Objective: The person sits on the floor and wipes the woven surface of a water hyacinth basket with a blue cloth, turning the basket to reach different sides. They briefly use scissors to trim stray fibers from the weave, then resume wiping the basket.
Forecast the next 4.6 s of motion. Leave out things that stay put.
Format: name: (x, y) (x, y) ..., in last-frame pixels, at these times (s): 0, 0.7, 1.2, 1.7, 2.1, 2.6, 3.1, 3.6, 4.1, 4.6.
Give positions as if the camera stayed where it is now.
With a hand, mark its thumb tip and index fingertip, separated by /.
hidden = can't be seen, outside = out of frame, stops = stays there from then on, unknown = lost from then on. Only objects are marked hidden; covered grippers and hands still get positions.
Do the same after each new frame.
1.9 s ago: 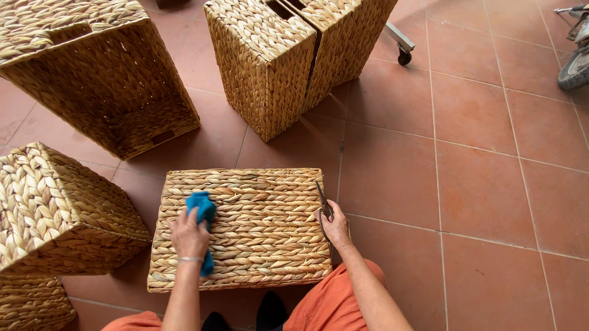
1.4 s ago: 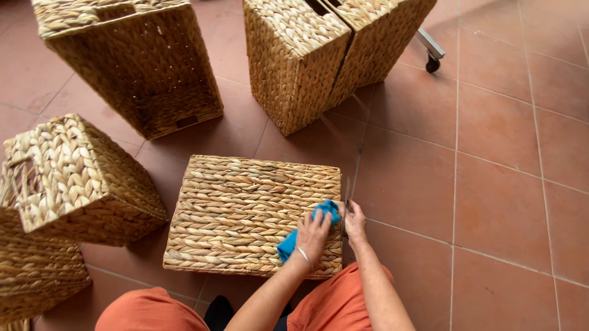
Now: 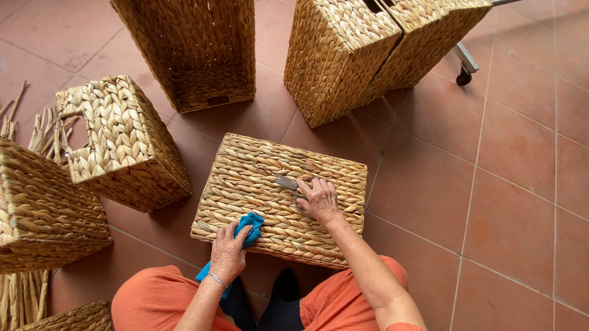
metal scissors: (297, 188) (292, 182) (294, 180) (286, 178) (293, 179) (289, 180) (297, 178) (288, 177) (286, 177) (296, 180)
right hand: (296, 201)/(296, 178) (291, 192)/(287, 169) (298, 189)/(292, 167) (289, 189)/(284, 166) (297, 189)/(291, 168) (288, 190)/(286, 170) (296, 191)/(296, 168) (290, 189)/(284, 165) (283, 187)/(281, 166) (296, 194)/(295, 168)

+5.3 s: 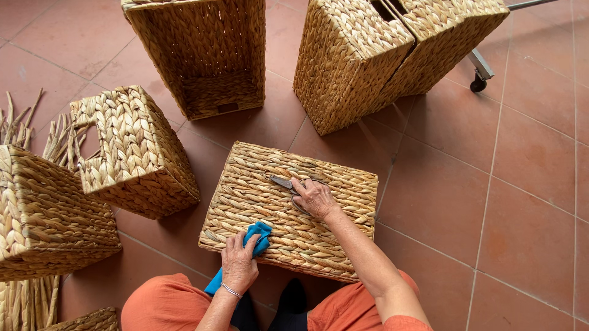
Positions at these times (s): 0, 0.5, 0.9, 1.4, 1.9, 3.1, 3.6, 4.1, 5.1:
blue cloth: (248, 247) (225, 229) (235, 198) (261, 207) (316, 260) (235, 231) stops
metal scissors: (292, 187) (355, 186) (400, 226) (423, 257) hidden (330, 246) (326, 246) (325, 242) (323, 240)
left hand: (249, 261)/(257, 235) (231, 220)/(211, 201) (239, 203)/(238, 176) (256, 216)/(261, 192) (318, 272)/(334, 259) (244, 237)/(244, 215) stops
right hand: (289, 196)/(288, 174) (346, 189)/(354, 176) (393, 217)/(396, 213) (415, 239)/(417, 240) (381, 279)/(388, 279) (327, 261)/(333, 236) (320, 257)/(327, 233) (323, 254)/(327, 229) (317, 251)/(325, 225)

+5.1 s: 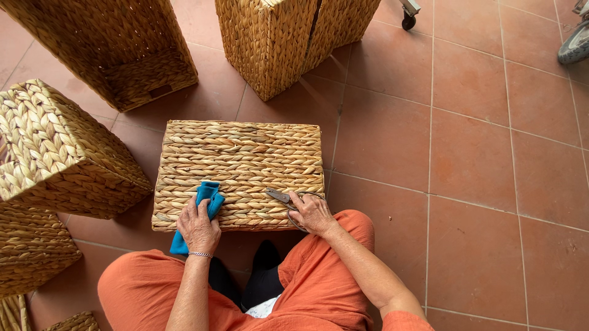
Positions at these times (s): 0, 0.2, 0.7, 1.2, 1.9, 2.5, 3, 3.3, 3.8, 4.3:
blue cloth: (202, 211) (202, 211) (202, 211) (202, 211) (201, 210) (201, 211) (201, 210) (192, 221) stops
left hand: (214, 216)/(207, 193) (214, 215)/(207, 193) (214, 216)/(207, 193) (213, 215)/(207, 193) (214, 213)/(207, 192) (214, 213)/(207, 191) (216, 213)/(208, 191) (243, 200)/(239, 183) (266, 187)/(269, 184) (267, 184)/(269, 185)

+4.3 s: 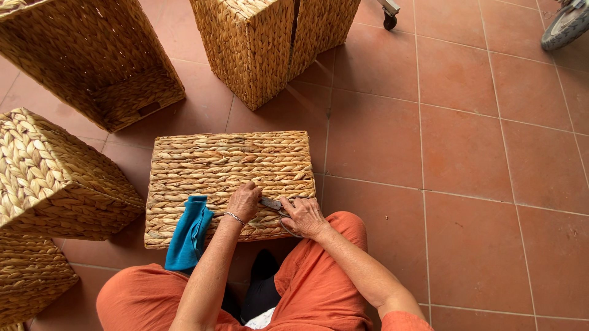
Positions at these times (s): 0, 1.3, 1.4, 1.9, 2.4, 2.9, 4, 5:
blue cloth: (189, 234) (283, 209) (292, 216) (154, 222) (314, 213) (300, 201) (337, 177) (340, 159)
rectangular woven water hyacinth basket: (231, 188) (231, 188) (231, 188) (231, 188) (231, 188) (231, 188) (243, 176) (270, 191)
left hand: (262, 193)/(263, 193) (294, 199)/(293, 183) (313, 209)/(314, 190) (165, 214)/(132, 203) (316, 220)/(309, 193) (227, 191)/(225, 181) (173, 179)/(165, 171) (219, 232)/(210, 221)
right hand: (276, 218)/(275, 191) (334, 235)/(341, 235) (334, 236)/(341, 236) (349, 233)/(354, 234) (341, 188)/(344, 179) (301, 189)/(310, 172) (328, 172)/(341, 150) (335, 170)/(352, 146)

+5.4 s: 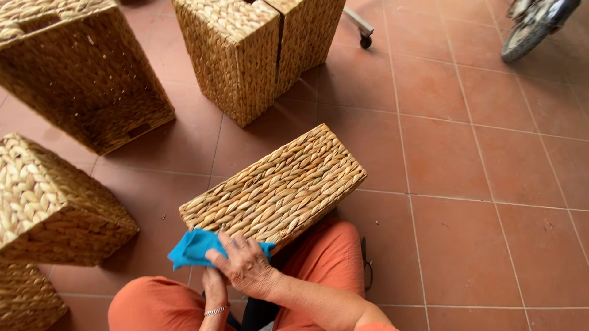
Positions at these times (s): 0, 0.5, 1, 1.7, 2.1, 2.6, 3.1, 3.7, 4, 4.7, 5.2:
blue cloth: (206, 249) (329, 149) (244, 192) (214, 245) (332, 163) (269, 196) (237, 180) (345, 151) (189, 262) (267, 181) (334, 165)
left hand: (207, 247)/(211, 238) (214, 245)/(208, 232) (209, 247)/(204, 235) (199, 247)/(204, 234) (200, 243)/(199, 233) (209, 243)/(193, 232) (239, 253)/(202, 234) (240, 260)/(201, 236) (231, 261)/(197, 236) (235, 259)/(200, 237) (235, 260)/(194, 239)
right hand: (221, 259)/(213, 247) (321, 159)/(329, 151) (258, 193)/(251, 193) (238, 260)/(222, 248) (336, 177)/(336, 165) (289, 208)/(280, 195) (250, 195)/(242, 182) (353, 162)/(350, 147) (209, 268)/(203, 256) (280, 195)/(273, 181) (346, 174)/(339, 165)

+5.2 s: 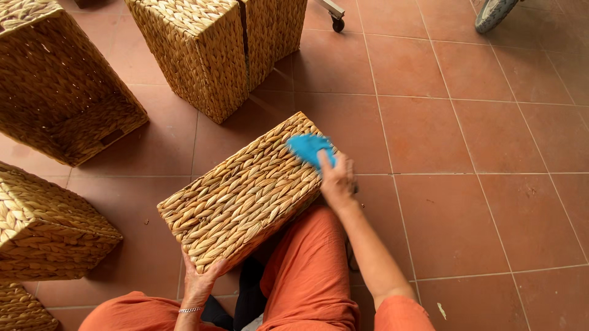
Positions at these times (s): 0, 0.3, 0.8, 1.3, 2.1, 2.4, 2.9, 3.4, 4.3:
blue cloth: (314, 153) (257, 181) (293, 166) (172, 256) (277, 161) (195, 253) (308, 147) (230, 186) (329, 125)
rectangular woven water hyacinth basket: (252, 193) (249, 191) (259, 190) (265, 185) (272, 185) (269, 184) (256, 194) (253, 193) (242, 193)
left hand: (224, 258)/(182, 241) (222, 258)/(184, 234) (238, 263)/(187, 234) (242, 266)/(195, 237) (252, 256)/(199, 233) (246, 258)/(215, 238) (230, 262)/(186, 246) (224, 262)/(187, 245) (186, 236)/(168, 227)
right hand: (327, 161)/(319, 152) (276, 199)/(267, 187) (308, 177)/(301, 162) (200, 261)/(183, 254) (285, 175)/(282, 166) (229, 255)/(208, 249) (314, 154)/(318, 159) (250, 189)/(241, 185) (327, 137)/(329, 114)

